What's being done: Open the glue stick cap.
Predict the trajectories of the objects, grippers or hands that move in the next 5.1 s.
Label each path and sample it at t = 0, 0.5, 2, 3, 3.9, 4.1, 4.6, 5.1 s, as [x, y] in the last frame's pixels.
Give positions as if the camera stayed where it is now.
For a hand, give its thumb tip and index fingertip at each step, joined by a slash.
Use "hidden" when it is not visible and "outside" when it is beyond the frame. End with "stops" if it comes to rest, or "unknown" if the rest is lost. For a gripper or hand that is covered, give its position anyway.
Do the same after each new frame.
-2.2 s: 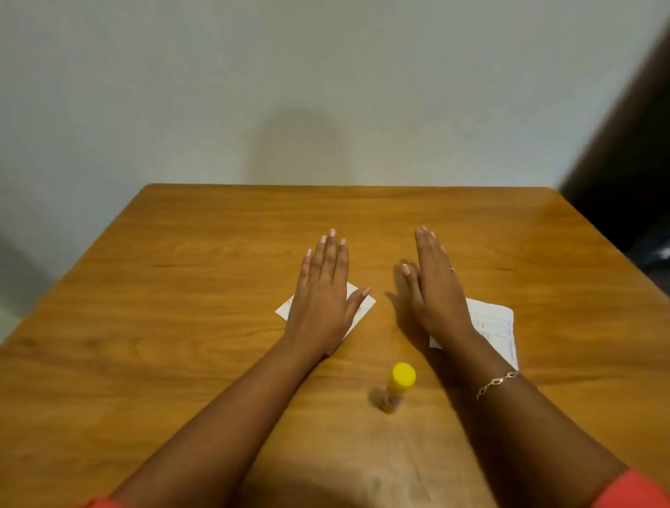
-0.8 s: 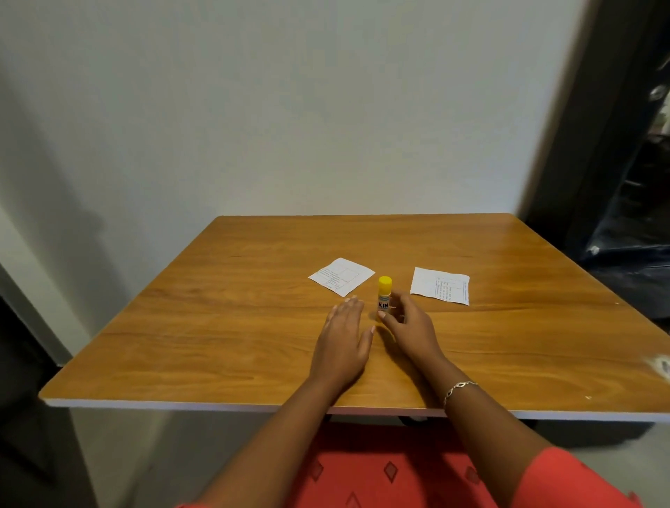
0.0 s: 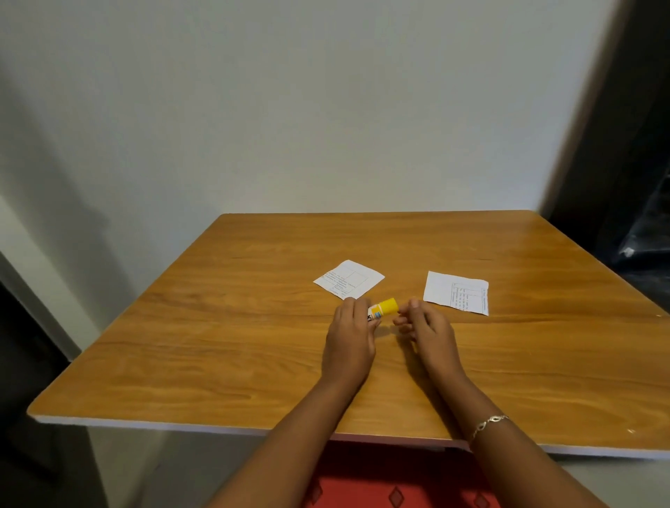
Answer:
glue stick tube: [368, 314] [380, 319] [363, 325] [359, 328] [370, 329] [371, 329] [376, 313] [374, 331]
yellow glue stick cap: [388, 306] [401, 308] hidden hidden hidden hidden [386, 287] [367, 295]
left hand: [374, 315]/[371, 304] [382, 320]/[379, 311] [371, 320]/[374, 314] [372, 319]/[371, 331] [382, 325]/[383, 336] [381, 331]/[384, 335] [381, 338]/[376, 300] [363, 289]/[392, 296]
right hand: [410, 299]/[395, 312] [389, 301]/[395, 327] [369, 272]/[359, 286] [361, 263]/[355, 293] [369, 259]/[374, 291] [370, 259]/[372, 289] [368, 311]/[355, 304] [370, 311]/[357, 327]

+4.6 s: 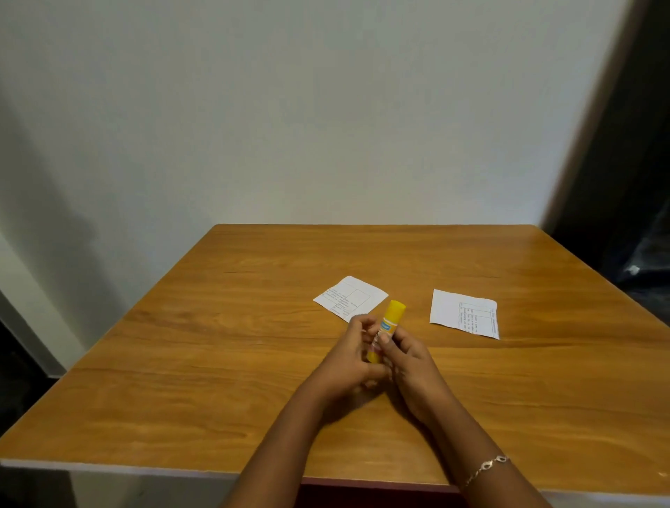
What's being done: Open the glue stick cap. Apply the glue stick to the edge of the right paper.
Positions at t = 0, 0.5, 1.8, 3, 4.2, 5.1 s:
glue stick tube: [382, 337] [383, 359] [365, 344] [369, 351] [376, 339] [367, 335]
yellow glue stick cap: [395, 310] [376, 321] [354, 313] [348, 315] [281, 339] [281, 339]
left hand: [389, 366]/[383, 323] [372, 314]/[403, 322] [365, 310]/[373, 313] [367, 311]/[349, 310] [383, 341]/[379, 326] [378, 333]/[378, 317]
right hand: [375, 336]/[361, 329] [380, 339]/[365, 356] [356, 361]/[355, 351] [355, 364]/[355, 348] [366, 350]/[359, 334] [355, 366]/[359, 337]

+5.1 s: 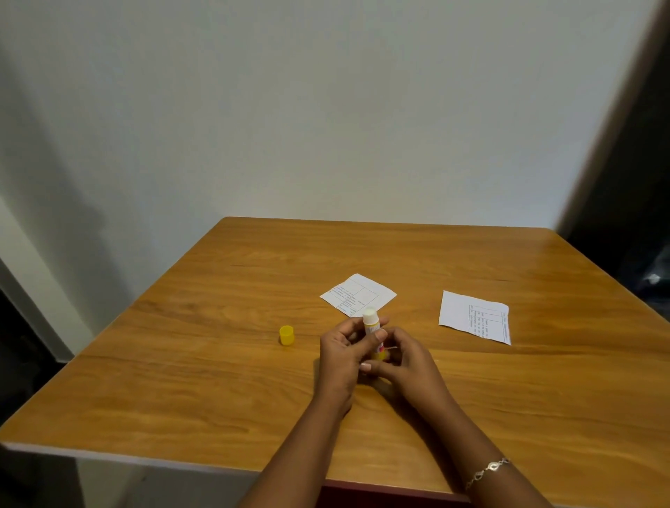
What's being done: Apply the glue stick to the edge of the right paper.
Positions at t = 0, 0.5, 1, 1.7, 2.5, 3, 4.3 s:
right hand: [360, 366]/[366, 337] [369, 356]/[368, 348] [368, 352]/[361, 353] [363, 356]/[362, 346] [364, 359]/[372, 353] [361, 355]/[376, 352] [366, 353]/[370, 353]

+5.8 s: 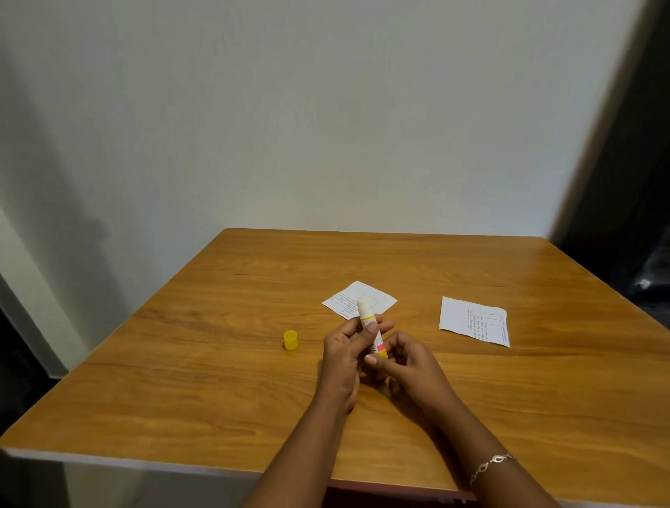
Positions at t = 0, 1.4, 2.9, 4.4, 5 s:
glue stick tube: [373, 331] [375, 331] [407, 333] [415, 305] [406, 306]
white paper square with handwriting: [474, 320] [474, 320] [405, 337] [403, 360] [403, 360]
left hand: [380, 326]/[385, 317] [380, 328]/[388, 317] [389, 341]/[403, 329] [414, 354]/[409, 341] [414, 355]/[409, 340]
right hand: [366, 361]/[377, 357] [374, 357]/[371, 342] [394, 343]/[391, 344] [407, 304]/[405, 305] [399, 305]/[398, 304]

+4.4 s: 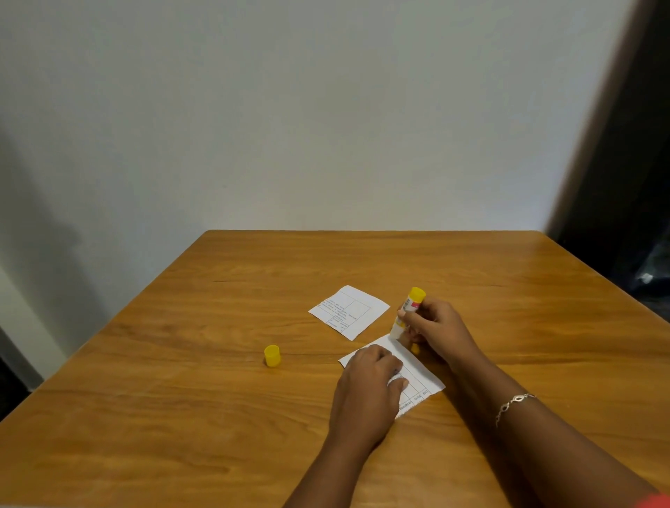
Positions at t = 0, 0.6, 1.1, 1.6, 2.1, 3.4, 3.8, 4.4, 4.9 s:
glue stick tube: [407, 312] [398, 313] [409, 323] [424, 339] [442, 351] [441, 327] [431, 328] [432, 340] [435, 358]
left hand: [407, 367]/[402, 352] [407, 368]/[401, 350] [405, 367]/[400, 350] [405, 368]/[400, 354] [404, 369]/[399, 356] [417, 377]/[412, 362] [416, 376]/[411, 361] [412, 373]/[409, 361] [407, 371]/[409, 361]
right hand: [399, 311]/[397, 312] [390, 312]/[389, 311] [399, 322]/[398, 322] [414, 338]/[413, 339] [432, 351]/[429, 352] [432, 320]/[433, 328] [421, 323]/[425, 327] [422, 335]/[427, 341] [425, 354]/[431, 360]

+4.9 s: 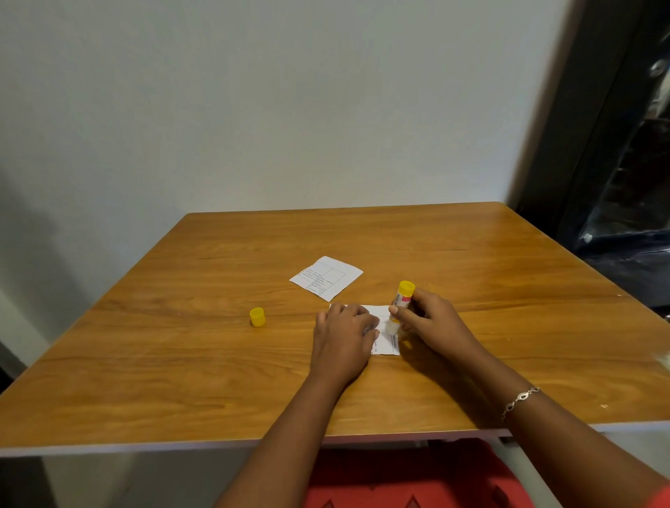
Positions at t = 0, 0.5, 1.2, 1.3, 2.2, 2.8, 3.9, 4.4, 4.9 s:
glue stick tube: [399, 308] [404, 319] [426, 316] [426, 317] [411, 288] [391, 283] [394, 301] [393, 313] [402, 326]
right hand: [390, 305]/[396, 310] [393, 319]/[395, 321] [419, 313]/[412, 316] [418, 312]/[411, 315] [403, 284]/[402, 289] [383, 280]/[385, 284] [384, 298]/[387, 300] [384, 311]/[387, 313] [390, 325]/[390, 326]

